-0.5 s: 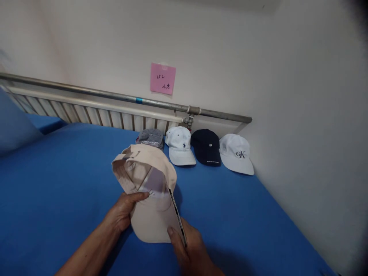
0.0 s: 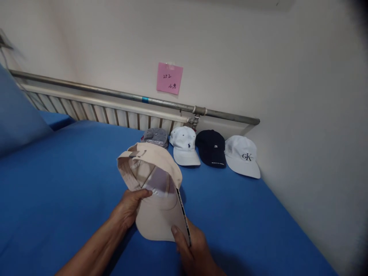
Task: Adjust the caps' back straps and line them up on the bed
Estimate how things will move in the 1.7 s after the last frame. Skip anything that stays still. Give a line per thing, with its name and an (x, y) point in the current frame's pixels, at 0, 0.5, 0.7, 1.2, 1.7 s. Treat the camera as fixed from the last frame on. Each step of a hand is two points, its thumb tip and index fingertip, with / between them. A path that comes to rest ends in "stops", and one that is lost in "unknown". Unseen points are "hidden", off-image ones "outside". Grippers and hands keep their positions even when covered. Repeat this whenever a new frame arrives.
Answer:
left hand: (153, 193)/(152, 187) (147, 184)/(145, 182) (143, 181)/(144, 183) (148, 183)/(146, 180) (145, 180)/(146, 182)
right hand: (175, 225)/(169, 230) (175, 219)/(171, 230) (174, 218)/(175, 233) (175, 221)/(175, 236) (176, 219)/(178, 237)

